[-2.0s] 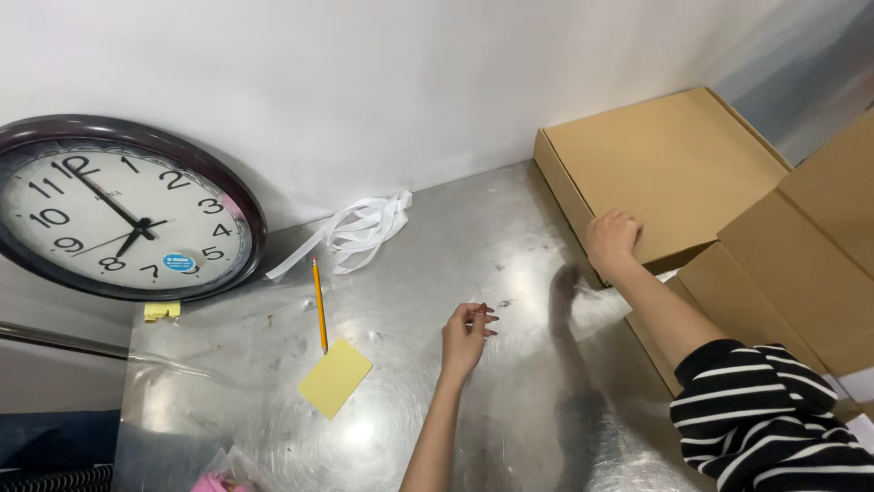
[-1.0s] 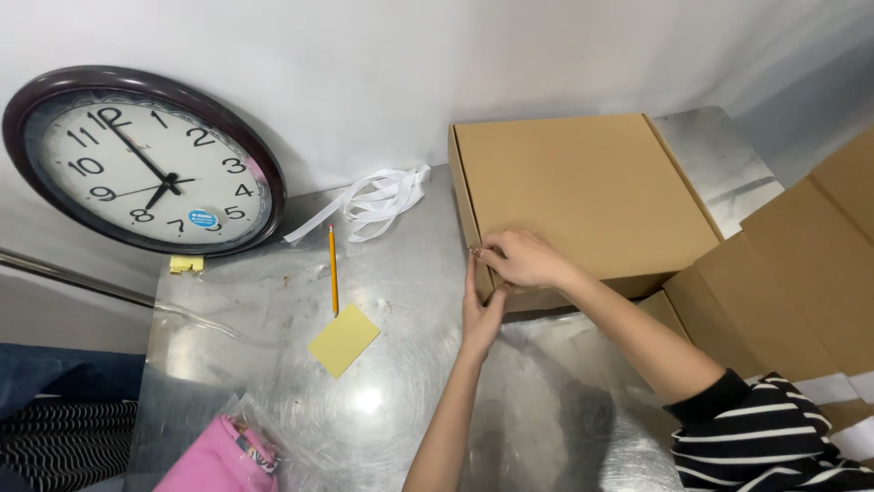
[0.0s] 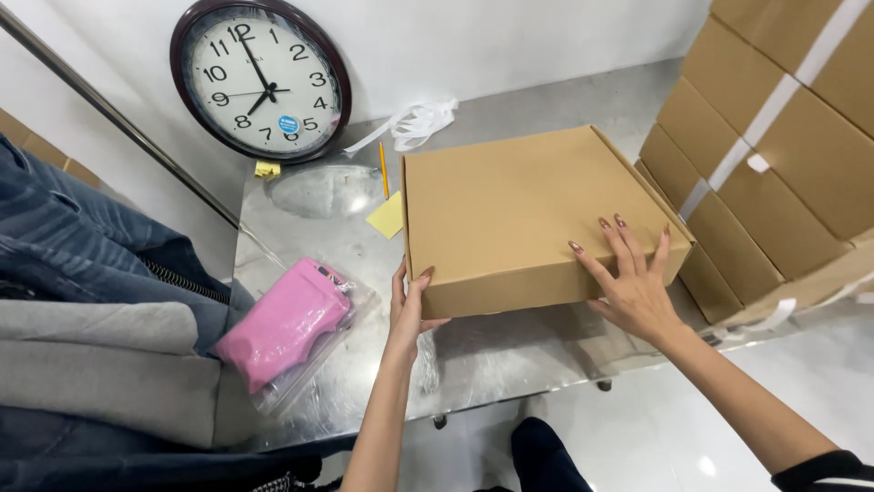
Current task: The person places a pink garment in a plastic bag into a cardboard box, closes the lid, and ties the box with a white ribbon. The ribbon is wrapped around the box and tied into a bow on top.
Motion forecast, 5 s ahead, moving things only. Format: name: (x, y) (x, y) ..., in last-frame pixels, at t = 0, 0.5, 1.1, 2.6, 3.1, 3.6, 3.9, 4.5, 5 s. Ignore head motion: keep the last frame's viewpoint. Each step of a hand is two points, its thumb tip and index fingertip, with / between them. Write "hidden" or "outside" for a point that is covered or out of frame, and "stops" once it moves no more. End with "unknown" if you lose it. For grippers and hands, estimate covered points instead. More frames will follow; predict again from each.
brown cardboard box with hinged lid: (530, 221) (558, 285) (577, 296) (550, 232) (549, 228) (547, 220) stops
pink garment in clear plastic bag: (284, 325) (284, 325) (284, 325) (284, 325) (284, 325) (284, 325) (303, 318) (307, 318) (336, 253)
left hand: (429, 271)/(411, 258) (451, 316)/(432, 307) (454, 346)/(448, 348) (451, 186)/(443, 161) (457, 180)/(436, 162) (311, 267)/(288, 256) (251, 373)/(233, 384) (252, 359)/(267, 365) (291, 288)/(305, 295)
right hand: (594, 300)/(571, 249) (636, 376)/(603, 319) (684, 336)/(645, 324) (641, 186)/(642, 179) (628, 171)/(640, 147) (452, 182)/(444, 159) (368, 252)/(362, 251) (337, 269)/(342, 267) (419, 215)/(422, 214)

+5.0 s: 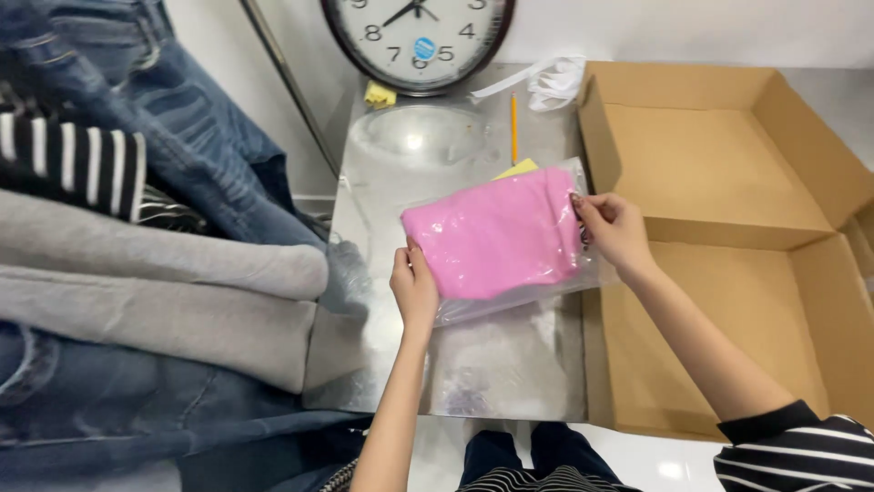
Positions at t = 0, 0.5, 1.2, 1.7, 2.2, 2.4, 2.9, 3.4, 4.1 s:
brown cardboard box with hinged lid: (724, 246) (724, 246) (719, 254) (690, 242) (699, 193) (702, 197) (769, 261) (751, 328) (749, 295)
pink garment in clear plastic bag: (496, 235) (739, 305) outside outside outside outside outside hidden hidden
left hand: (412, 252)/(422, 261) (637, 273)/(633, 293) (627, 200)/(606, 198) (585, 176)/(582, 176) (579, 167)/(570, 154) (576, 192)/(570, 170) (627, 215)/(602, 152) (585, 392)/(638, 346) (600, 352)/(612, 313)
right hand: (577, 204)/(577, 202) (791, 291)/(792, 288) (862, 215)/(864, 198) (822, 195)/(815, 190) (850, 182)/(857, 169) (836, 213)/(838, 209) outside outside outside

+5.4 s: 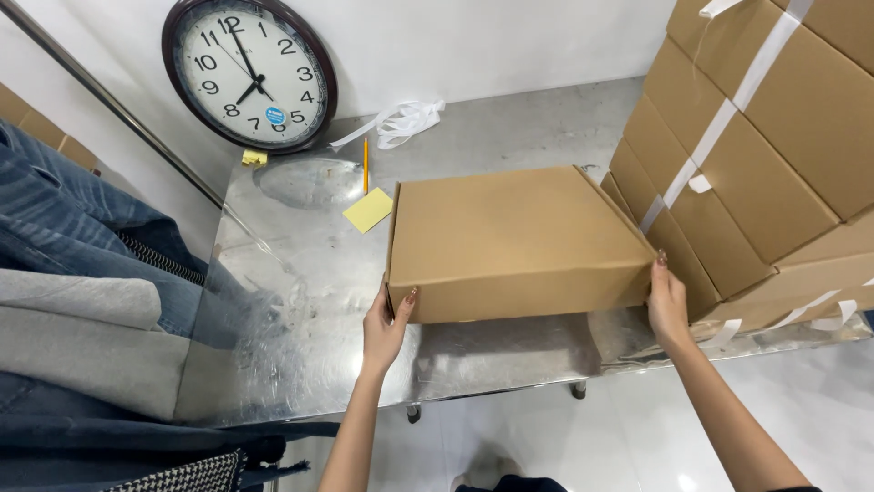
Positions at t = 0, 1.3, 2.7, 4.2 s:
white ribbon: (406, 123) (406, 123) (393, 156) (383, 299)
left hand: (417, 294)/(389, 267) (352, 201)/(354, 191) (387, 148)/(396, 143) (306, 288)/(334, 317)
right hand: (662, 265)/(651, 265) (443, 168)/(439, 168) (461, 188)/(459, 190) (394, 233)/(386, 225)

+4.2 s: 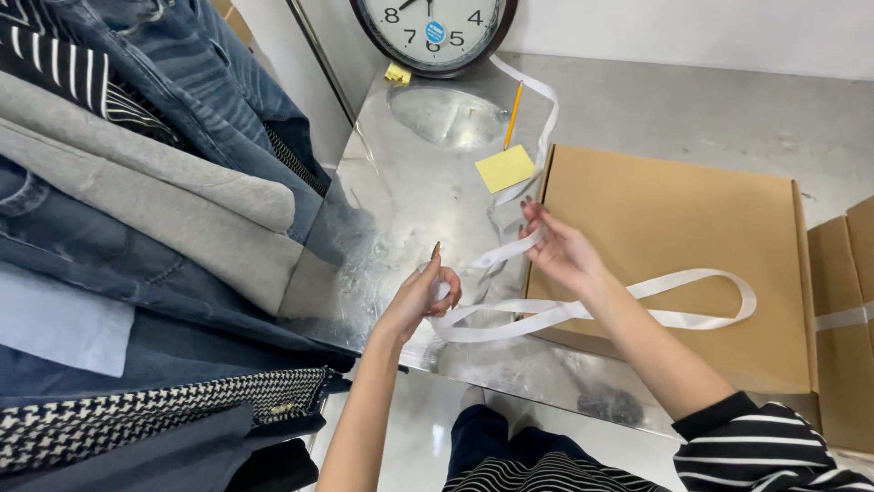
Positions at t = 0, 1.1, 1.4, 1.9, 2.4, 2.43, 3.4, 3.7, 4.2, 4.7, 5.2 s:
white ribbon: (505, 280) (504, 314) (502, 274) (483, 265) (513, 269) (515, 270) (500, 261) (504, 261) (527, 251) (531, 255) (524, 241)
left hand: (440, 250)/(459, 289) (486, 214)/(480, 217) (498, 243)/(492, 245) (428, 212)/(428, 222) (548, 196)/(551, 189) (548, 196)/(550, 190) (531, 180)/(540, 190) (485, 156)/(502, 160) (342, 181)/(355, 181) (537, 180)/(556, 159) (490, 170)/(508, 142)
right hand: (540, 212)/(533, 200) (572, 216)/(559, 226) (547, 180)/(538, 178) (584, 148)/(572, 164) (534, 247)/(529, 264) (540, 241)/(534, 257) (517, 191)/(513, 201) (518, 201)/(521, 237) (590, 218)/(628, 243) (548, 180)/(566, 209) (534, 178)/(563, 206)

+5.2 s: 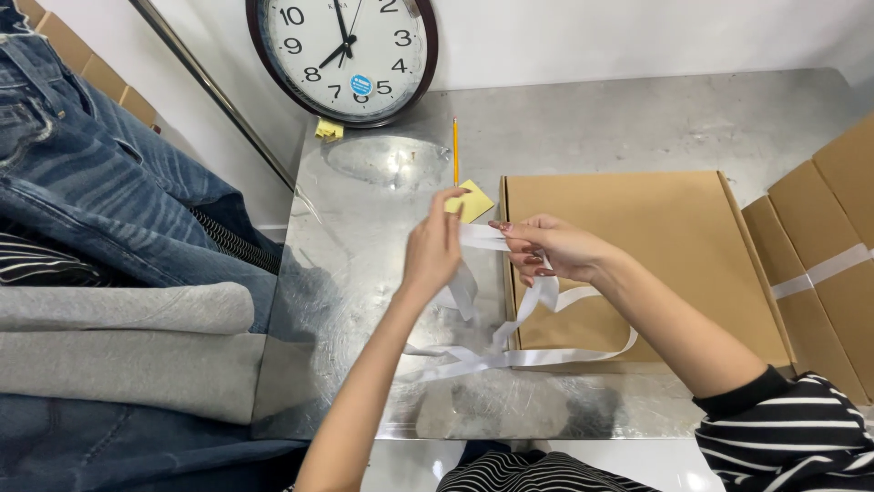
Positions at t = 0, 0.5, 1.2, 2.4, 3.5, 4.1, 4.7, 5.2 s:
brown cardboard box with hinged lid: (635, 269) (635, 269) (635, 269) (635, 269) (625, 275) (541, 282) stops
white ribbon: (508, 294) (494, 261) (477, 298) (491, 301) (527, 250) (522, 240) (522, 279) (513, 285)
left hand: (453, 224)/(465, 194) (295, 248)/(293, 232) (516, 229)/(520, 203) (416, 234)/(404, 210) (456, 250)/(456, 258) (404, 254)/(401, 262) (499, 293)/(504, 292) (471, 277)/(472, 277)
right hand: (500, 226)/(536, 249) (571, 233)/(607, 252) (527, 225)/(550, 250) (572, 220)/(592, 246) (731, 229)/(729, 224) (741, 213)/(719, 206) (581, 224)/(554, 216) (539, 291)/(536, 294)

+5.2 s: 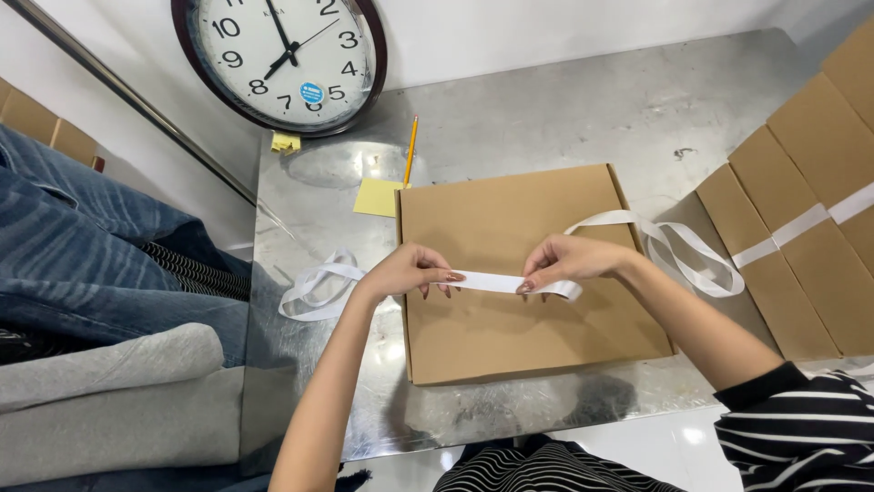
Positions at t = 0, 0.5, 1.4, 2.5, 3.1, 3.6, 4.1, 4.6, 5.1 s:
brown cardboard box with hinged lid: (526, 273) (526, 273) (526, 273) (529, 284) (524, 260) (528, 158) (523, 135) (552, 186) (538, 178)
white ribbon: (498, 283) (513, 270) (518, 256) (522, 263) (520, 240) (524, 191) (516, 190) (534, 252) (527, 235)
left hand: (455, 280)/(456, 280) (419, 269)/(418, 268) (388, 263)/(380, 282) (396, 277)/(404, 289) (385, 258)/(393, 262) (360, 178)/(363, 196) (363, 175)/(367, 189) (383, 244)/(378, 221) (372, 221)/(380, 216)
right hand: (525, 286)/(522, 288) (622, 274)/(627, 278) (653, 237)/(657, 247) (638, 252)/(638, 253) (634, 226)/(634, 230) (654, 157)/(663, 139) (642, 142)/(654, 129) (671, 186)/(674, 178) (661, 174)/(664, 162)

